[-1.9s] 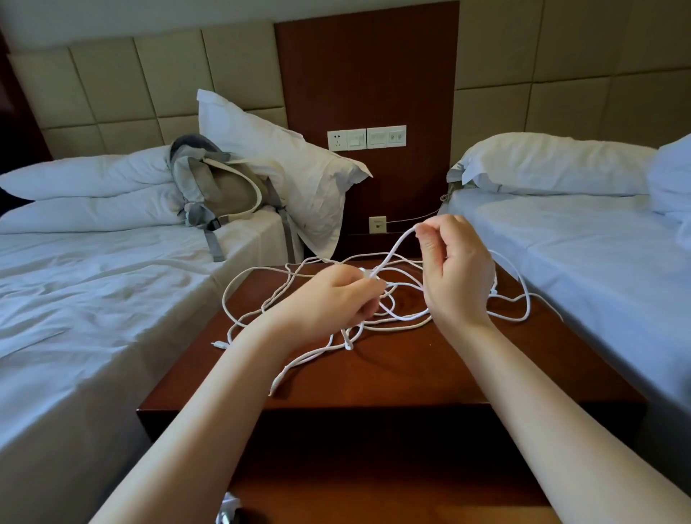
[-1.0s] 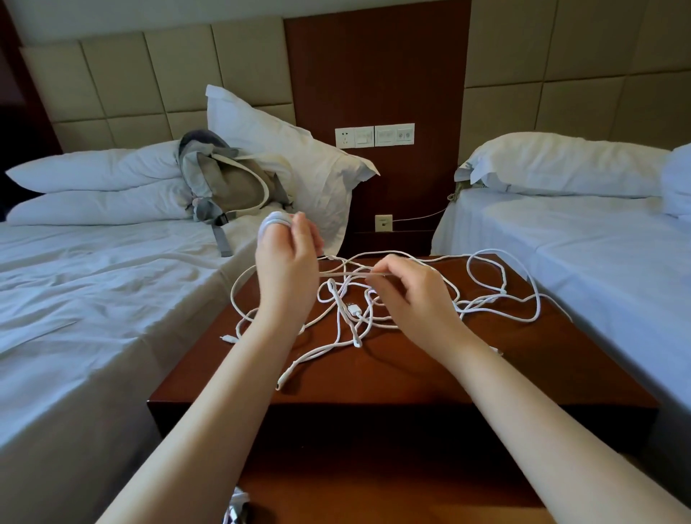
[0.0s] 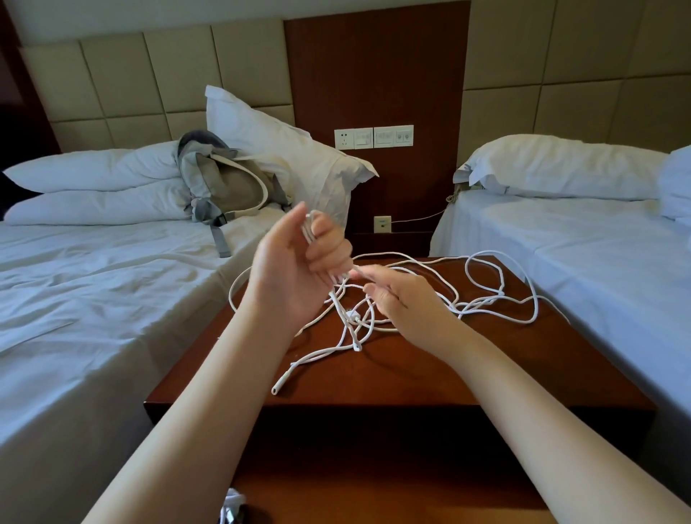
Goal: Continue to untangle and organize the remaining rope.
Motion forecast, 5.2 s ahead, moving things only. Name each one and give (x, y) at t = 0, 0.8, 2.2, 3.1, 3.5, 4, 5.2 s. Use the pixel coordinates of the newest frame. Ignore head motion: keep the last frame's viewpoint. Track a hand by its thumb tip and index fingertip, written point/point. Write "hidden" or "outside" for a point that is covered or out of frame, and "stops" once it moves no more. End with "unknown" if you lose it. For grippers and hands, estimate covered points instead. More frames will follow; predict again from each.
white charging cable: (327, 261) (333, 262) (225, 241) (357, 270) (362, 271) (364, 272) (363, 289)
left hand: (317, 210)/(318, 239) (327, 248)/(324, 279) (241, 228)/(255, 251) (366, 247)/(348, 287) (378, 262)/(355, 288) (383, 263)/(385, 284) (353, 247)/(355, 273)
right hand: (364, 282)/(344, 273) (385, 246)/(378, 253) (333, 277)/(335, 294) (393, 243)/(372, 230) (375, 255)/(358, 261) (376, 248)/(366, 270) (362, 260)/(370, 290)

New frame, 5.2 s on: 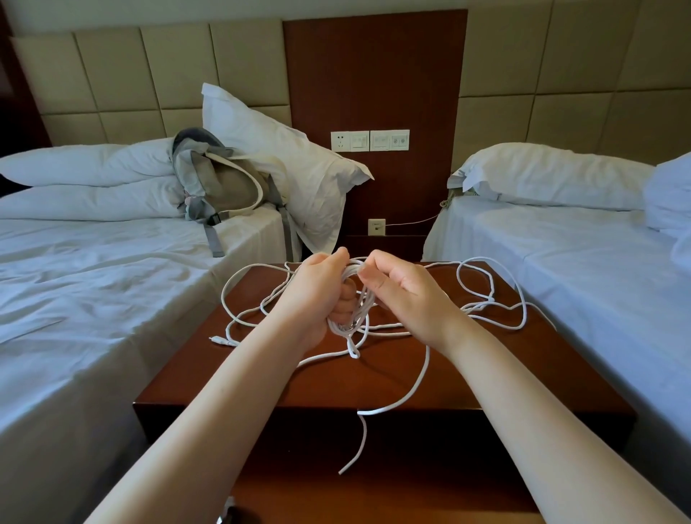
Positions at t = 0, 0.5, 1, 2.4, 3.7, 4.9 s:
white charging cable: (356, 294) (382, 250) (353, 249) (389, 256) (344, 242) (349, 268)
left hand: (348, 252)/(349, 277) (364, 227)/(356, 225) (322, 226)/(342, 250) (363, 219)/(378, 261) (320, 224)/(320, 249) (333, 250)/(335, 267)
right hand: (357, 265)/(364, 295) (395, 224)/(396, 259) (377, 227)/(369, 263) (388, 261)/(397, 285) (353, 297)/(351, 310) (357, 267)/(355, 285)

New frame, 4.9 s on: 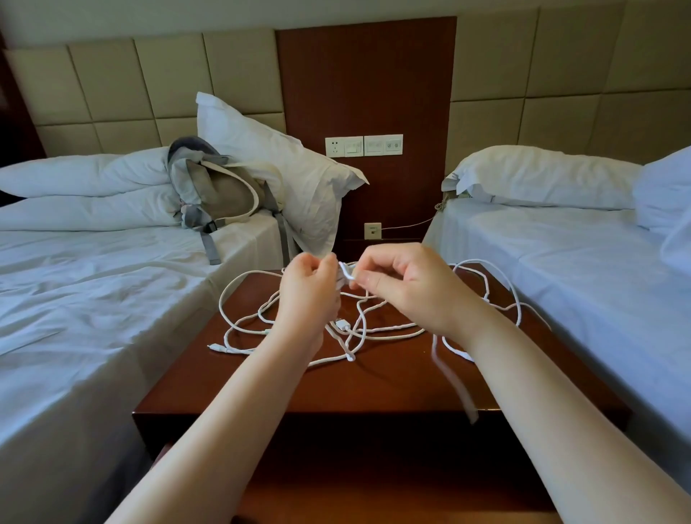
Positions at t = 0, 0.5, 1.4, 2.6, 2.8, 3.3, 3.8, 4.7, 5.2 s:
white charging cable: (344, 273) (355, 255) (371, 278) (375, 304) (361, 291) (315, 250) (370, 284) (362, 290) (367, 290)
left hand: (329, 255)/(331, 272) (338, 238)/(333, 259) (360, 265)/(351, 274) (371, 282)/(358, 296) (350, 268)/(339, 283) (292, 235)/(288, 252) (360, 256)/(348, 274) (349, 265)/(352, 291) (351, 273)/(354, 282)
right hand: (352, 273)/(350, 290) (353, 295)/(354, 308) (376, 245)/(374, 263) (408, 244)/(404, 266) (385, 241)/(384, 263) (326, 295)/(332, 314) (361, 283)/(362, 296) (375, 274)/(375, 278) (377, 253)/(372, 266)

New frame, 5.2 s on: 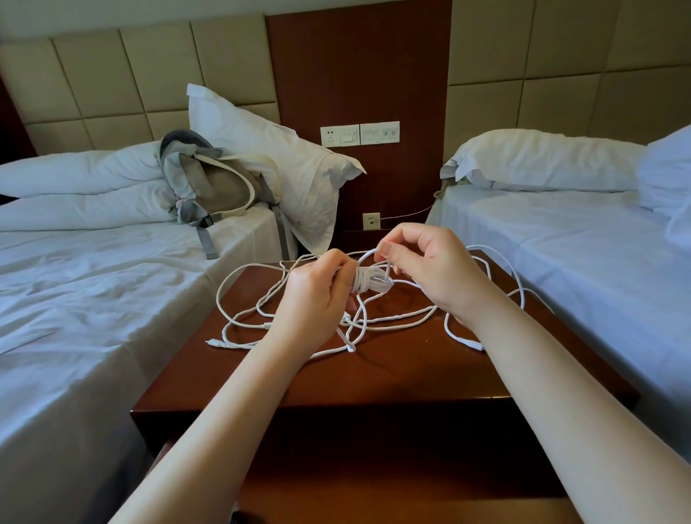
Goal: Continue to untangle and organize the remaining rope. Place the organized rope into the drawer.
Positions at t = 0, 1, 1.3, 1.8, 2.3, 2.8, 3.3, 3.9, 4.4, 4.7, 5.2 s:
white charging cable: (366, 279) (363, 267) (356, 268) (359, 264) (358, 271) (369, 277) (370, 282) (350, 283) (283, 377) (261, 491) outside
left hand: (349, 261)/(353, 272) (343, 245)/(352, 269) (337, 249)/(346, 265) (340, 250)/(349, 248) (345, 269)/(346, 259) (361, 267)/(360, 272) (367, 267)/(366, 282) (348, 257)/(341, 270) (268, 337)/(268, 356) (251, 421)/(250, 453) (253, 482)/(253, 484)
right hand: (375, 241)/(371, 254) (386, 254)/(375, 261) (361, 272)/(351, 243) (364, 268)/(364, 227) (365, 279)/(365, 253) (372, 283)/(357, 271) (378, 279)/(373, 276) (368, 273)/(368, 290) (292, 382)/(302, 384) (263, 504)/(278, 494) outside

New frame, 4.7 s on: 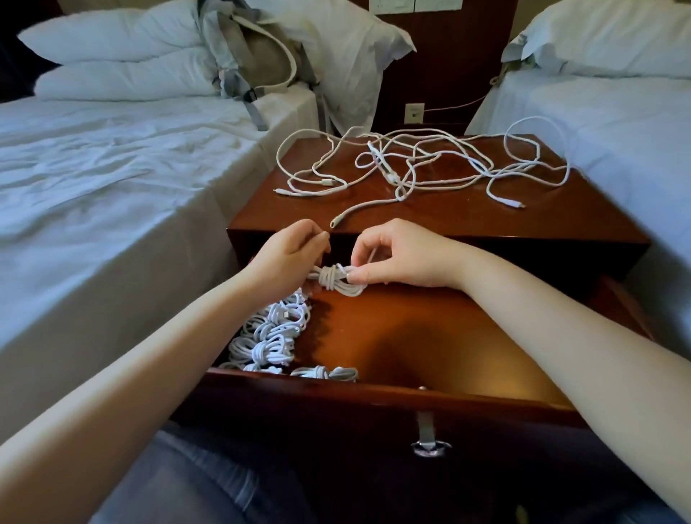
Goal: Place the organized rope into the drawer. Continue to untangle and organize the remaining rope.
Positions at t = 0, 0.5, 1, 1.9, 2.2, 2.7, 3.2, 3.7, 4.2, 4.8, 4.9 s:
white charging cable: (333, 279) (332, 350) (325, 361) (330, 360) (330, 360) (330, 360) hidden hidden hidden hidden hidden
white charging cable: (500, 170) (500, 170) (500, 170) (500, 170) (500, 170) (491, 165) (468, 171) (440, 150) (432, 137) (440, 129) (441, 128)
left hand: (326, 231)/(327, 250) (324, 278)/(320, 286) (327, 287)/(322, 292) (322, 260)/(321, 260) (338, 179)/(341, 182) (451, 140)/(459, 138) (420, 179)/(430, 176) (412, 134)/(427, 156) (393, 98)/(402, 115) (415, 84)/(428, 100) (419, 88)/(431, 106)
right hand: (341, 275)/(349, 274) (339, 342)/(348, 342) (330, 367)/(331, 360) (335, 311)/(320, 299) (378, 220)/(366, 217) (481, 175)/(469, 175) (466, 169)/(470, 178) (418, 149)/(421, 154) (443, 154)/(440, 145) (431, 145)/(437, 133) (438, 133)/(437, 130)

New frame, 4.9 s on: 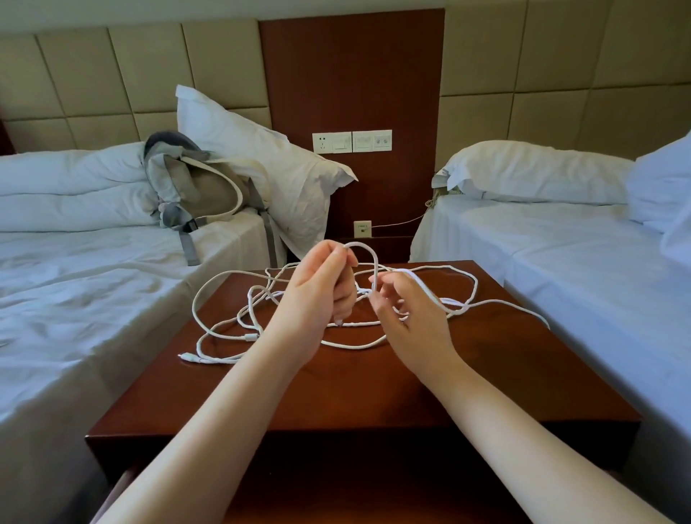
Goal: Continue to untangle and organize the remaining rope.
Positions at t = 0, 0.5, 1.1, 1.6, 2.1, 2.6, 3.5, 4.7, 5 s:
white charging cable: (376, 276) (379, 282) (338, 299) (373, 293) (361, 299) (310, 301) (373, 311) (342, 304) (366, 311)
left hand: (340, 249)/(355, 269) (401, 289)/(391, 315) (289, 260)/(294, 275) (379, 319)/(354, 341) (373, 267)/(379, 291) (286, 251)/(313, 265) (391, 324)/(370, 346) (328, 272)/(330, 309) (380, 291)/(369, 338)
right hand: (369, 290)/(369, 283) (366, 314)/(348, 319) (351, 306)/(365, 328) (399, 270)/(395, 268) (351, 320)/(360, 329) (345, 318)/(359, 326) (382, 285)/(365, 292) (385, 283)/(377, 275) (397, 275)/(387, 273)

